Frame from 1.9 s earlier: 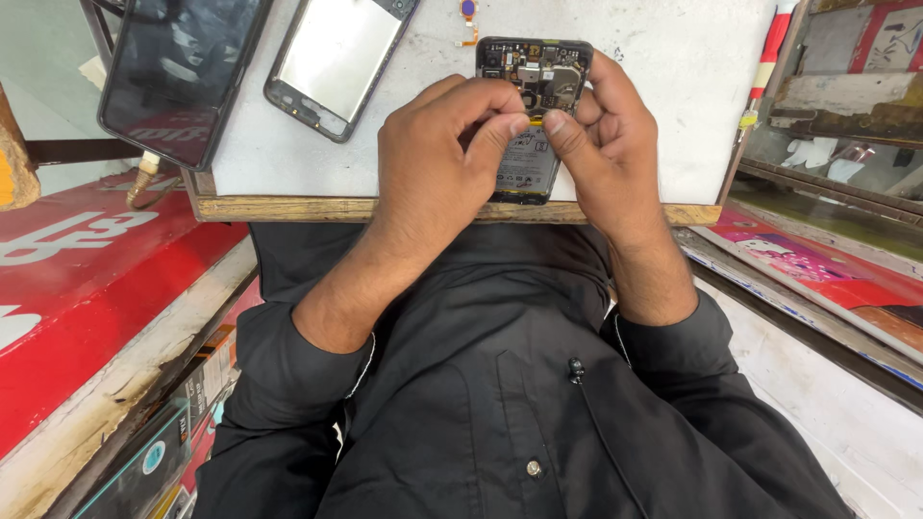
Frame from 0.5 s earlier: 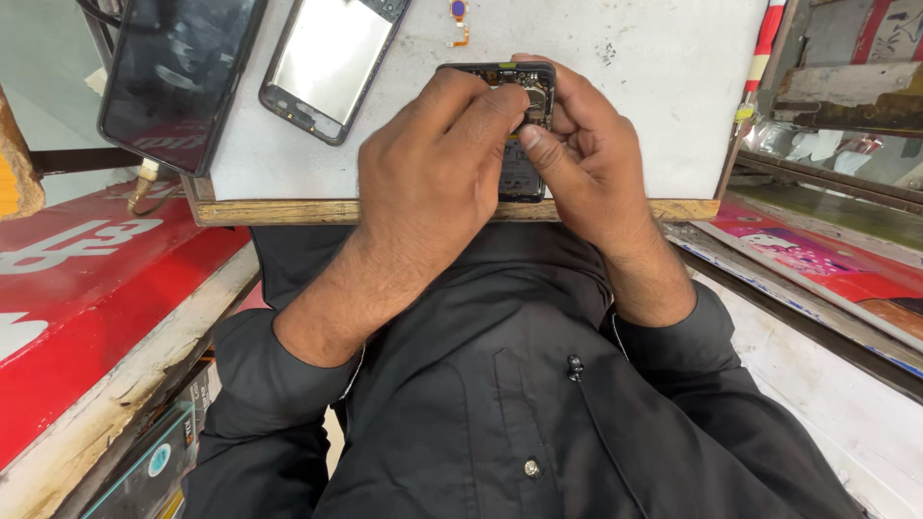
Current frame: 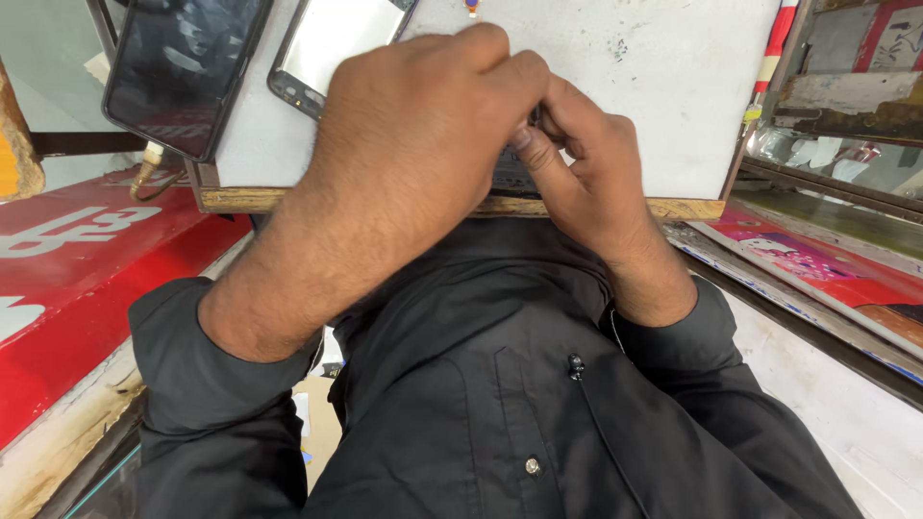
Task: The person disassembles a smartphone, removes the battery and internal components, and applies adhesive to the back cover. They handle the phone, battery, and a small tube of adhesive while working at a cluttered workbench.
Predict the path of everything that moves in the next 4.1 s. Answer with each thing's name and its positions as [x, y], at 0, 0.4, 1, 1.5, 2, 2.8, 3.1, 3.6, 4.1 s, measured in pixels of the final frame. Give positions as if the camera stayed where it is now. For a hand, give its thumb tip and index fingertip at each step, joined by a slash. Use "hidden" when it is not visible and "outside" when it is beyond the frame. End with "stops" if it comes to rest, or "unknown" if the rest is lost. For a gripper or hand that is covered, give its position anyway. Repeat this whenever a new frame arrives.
opened smartphone with exposed battery: [516, 156] [523, 131] [501, 135] [564, 76] [567, 70] [570, 66] [579, 65] [568, 65] [570, 64]
small flat metal pry blade: hidden [451, 99] hidden hidden [462, 135] hidden hidden hidden hidden
left hand: [501, 106]/[515, 87] [431, 109]/[421, 83] [471, 153]/[475, 140] [470, 142]/[477, 133] [446, 141]/[447, 126] [485, 155]/[485, 131] [481, 147]/[477, 125] [477, 154]/[476, 134] [485, 147]/[483, 130]
right hand: [512, 132]/[516, 81] [523, 115]/[520, 66] [495, 129]/[489, 81] [615, 119]/[681, 46] [534, 130]/[520, 88] [533, 135]/[543, 68] [525, 134]/[556, 62] [540, 124]/[554, 55] [543, 121]/[555, 62]

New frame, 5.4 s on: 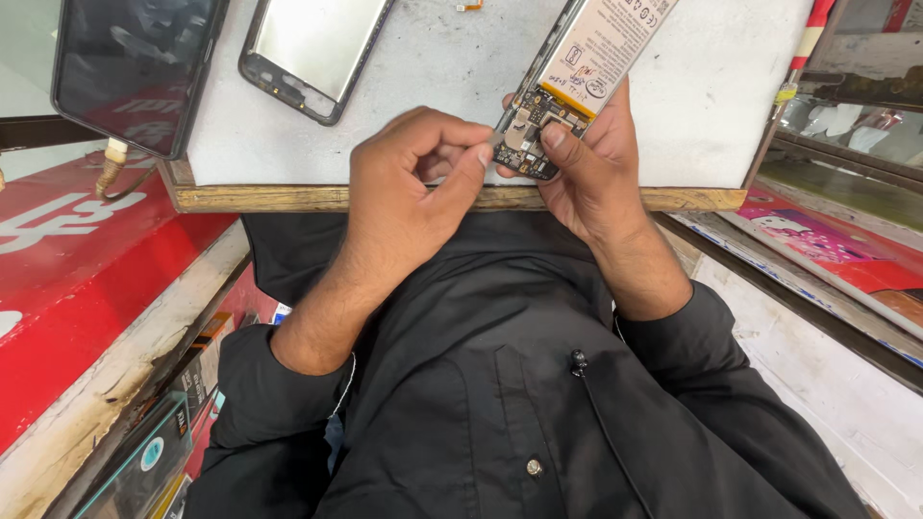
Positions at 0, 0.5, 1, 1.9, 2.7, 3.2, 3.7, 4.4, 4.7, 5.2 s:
opened smartphone with exposed battery: [588, 61] [587, 71] [588, 73] [573, 82] [566, 72] [571, 56] [552, 52] [570, 52] [588, 63] [592, 82]
small flat metal pry blade: hidden hidden [479, 126] hidden hidden [407, 152] [458, 155] [479, 156] [475, 147] hidden
left hand: [484, 150]/[485, 134] [466, 141]/[470, 124] [465, 142]/[465, 122] [450, 145]/[458, 124] [397, 130]/[401, 113] [414, 164]/[413, 127] [456, 169]/[456, 126] [468, 170]/[471, 137] [467, 163]/[466, 133] [468, 156]/[463, 132]
right hand: [549, 126]/[570, 50] [537, 142]/[572, 58] [531, 149]/[567, 67] [520, 158]/[555, 86] [529, 152]/[561, 62] [532, 157]/[558, 55] [533, 151]/[540, 48] [536, 149]/[549, 48] [525, 150]/[537, 71] [514, 164]/[514, 100]

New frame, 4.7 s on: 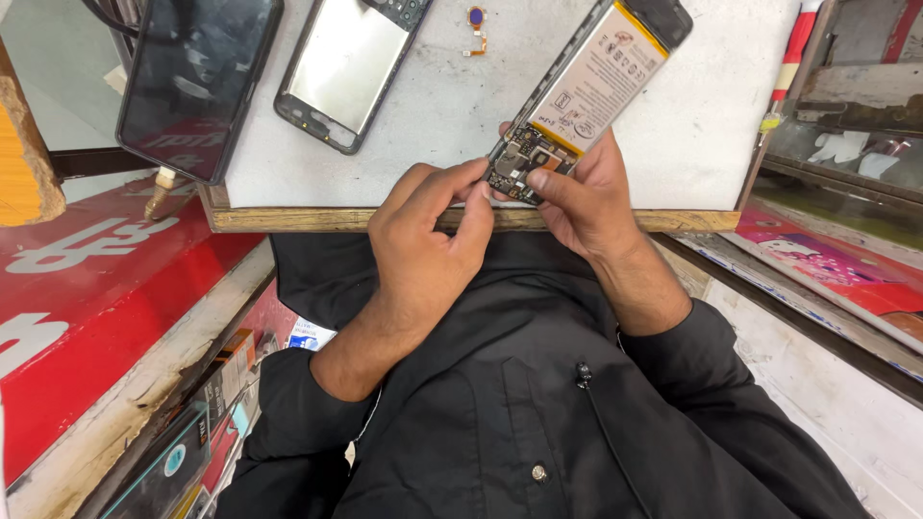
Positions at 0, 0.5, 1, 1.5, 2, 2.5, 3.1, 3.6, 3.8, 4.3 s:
opened smartphone with exposed battery: [588, 95] [593, 111] [600, 119] [599, 117] [589, 112] [590, 109] [577, 88] [498, 152] [525, 215] [571, 274]
purple-edged phone back frame: [352, 62] [352, 62] [352, 62] [352, 62] [352, 62] [352, 62] [352, 62] [352, 62] [352, 62] [465, 211]
small flat metal pry blade: [486, 170] hidden hidden hidden [470, 165] [320, 113] [276, 138] hidden hidden hidden
left hand: [478, 185]/[478, 158] [479, 179]/[475, 158] [480, 168]/[480, 159] [478, 168]/[482, 156] [465, 172]/[468, 152] [301, 120]/[298, 95] [384, 147]/[369, 112] [414, 143]/[420, 113] [481, 166]/[481, 134] [462, 258]/[449, 250]
right hand: [532, 173]/[542, 102] [522, 186]/[521, 128] [518, 185]/[515, 130] [522, 187]/[515, 140] [529, 185]/[519, 135] [534, 176]/[529, 116] [540, 161]/[525, 78] [635, 176]/[618, 114] [552, 233]/[538, 204] [564, 306]/[575, 262]

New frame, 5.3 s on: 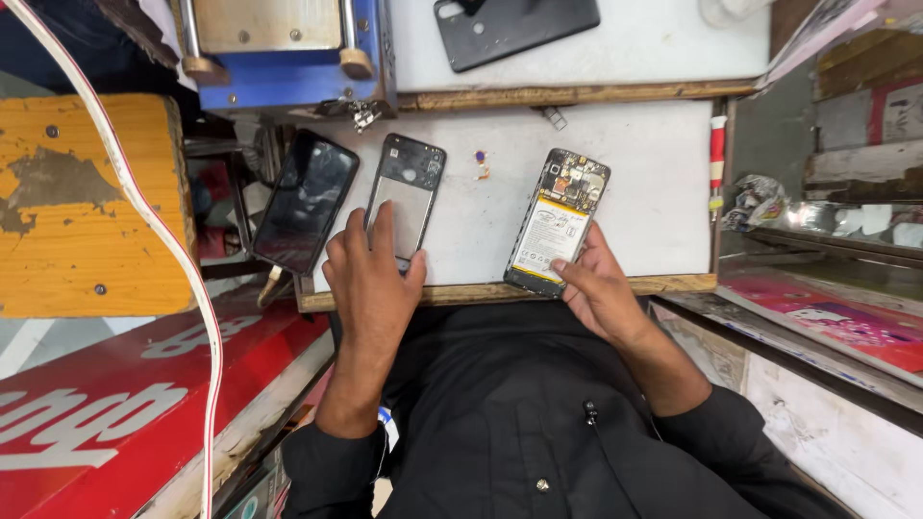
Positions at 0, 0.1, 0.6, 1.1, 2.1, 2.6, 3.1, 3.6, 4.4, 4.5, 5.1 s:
opened smartphone with exposed battery: [558, 221] [558, 221] [550, 223] [531, 234] [517, 232] stops
purple-edged phone back frame: [402, 199] [395, 196] [379, 203] stops
purple fingerprint sensor with flex cable: [480, 163] [480, 163] [480, 163] [493, 198] [543, 217] [545, 216] [544, 216] [546, 217] [541, 211] [527, 209] [532, 209]
left hand: [421, 258]/[382, 202] [419, 258]/[375, 203] [462, 186]/[458, 170] [479, 203]/[477, 179] [521, 216]/[520, 198] [523, 220]/[521, 203] [522, 221]/[521, 204] [524, 221]/[523, 204] [525, 221]/[520, 193] [512, 219]/[506, 190] [515, 214]/[492, 179]
right hand: [555, 264]/[556, 210] [554, 265]/[554, 211] [547, 267]/[548, 215] [542, 258]/[538, 210] [529, 234]/[521, 187] [539, 234]/[521, 196] [535, 234]/[522, 194] [536, 228]/[522, 194] [538, 225]/[522, 194] [539, 222]/[524, 189] [543, 218]/[530, 188]

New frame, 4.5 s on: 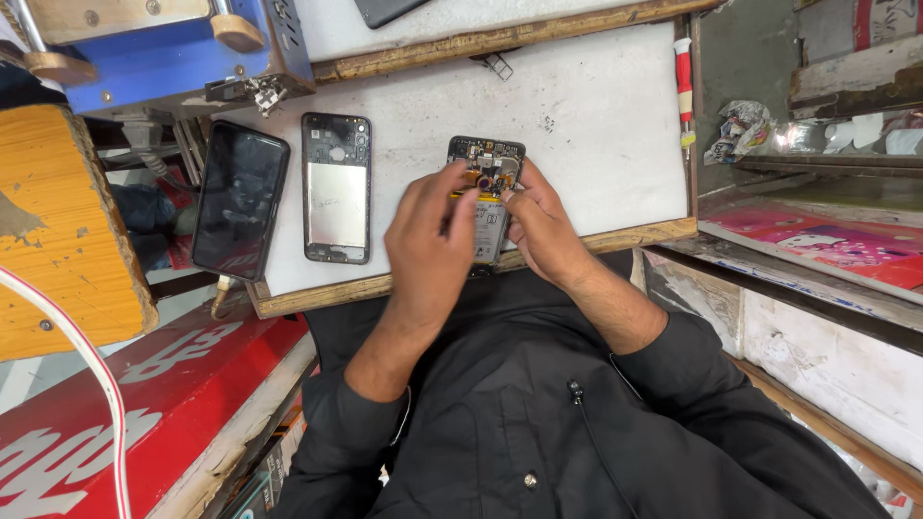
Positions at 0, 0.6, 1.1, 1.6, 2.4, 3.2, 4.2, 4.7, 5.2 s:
opened smartphone with exposed battery: [485, 202] [483, 202] [491, 185] [497, 191] [494, 197] [502, 195] [497, 201] [491, 201] [473, 200]
purple-edged phone back frame: [336, 189] [336, 189] [330, 181] [346, 180] [360, 175] [423, 148] [496, 198] [491, 196] [474, 193]
purple fingerprint sensor with flex cable: [487, 182] [494, 181] [517, 167] [523, 172] [524, 185] [529, 181] hidden hidden hidden
left hand: [472, 194]/[460, 163] [476, 188]/[448, 153] [364, 238]/[299, 187] [348, 221]/[354, 199] [322, 239]/[355, 170] [426, 218]/[410, 152] [514, 239]/[493, 172] [483, 227]/[481, 181] [450, 222]/[456, 187]
right hand: [506, 194]/[488, 160] [508, 189]/[494, 158] [548, 173]/[521, 156] [535, 183]/[536, 145] [537, 188]/[532, 157] [540, 185]/[537, 155] [536, 210]/[526, 147] [552, 199]/[527, 155] [503, 199]/[492, 171]

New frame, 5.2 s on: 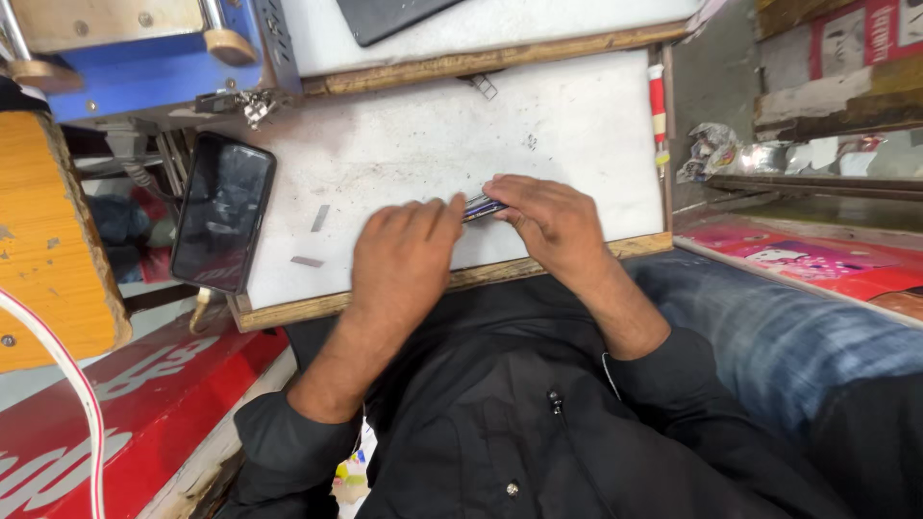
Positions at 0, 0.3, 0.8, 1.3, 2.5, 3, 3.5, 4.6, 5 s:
opened smartphone with exposed battery: [470, 213] [475, 211] [478, 207] [468, 217] [433, 211] [450, 212] [438, 225] [457, 221] [472, 213]
purple-edged phone back frame: [470, 208] [475, 207] [479, 204] [468, 214] [433, 210] [450, 210] [437, 216] [456, 218] [472, 210]
left hand: [448, 234]/[454, 201] [462, 223]/[463, 198] [456, 218]/[462, 203] [454, 225]/[448, 205] [412, 223]/[406, 192] [415, 218]/[414, 205] [428, 223]/[416, 195] [441, 229]/[444, 207] [447, 219]/[450, 201]
right hand: [499, 213]/[489, 186] [500, 207]/[488, 190] [500, 212]/[493, 175] [486, 214]/[478, 189] [460, 215]/[451, 191] [475, 211]/[476, 165] [481, 212]/[460, 180] [471, 232]/[467, 200] [496, 222]/[483, 186]

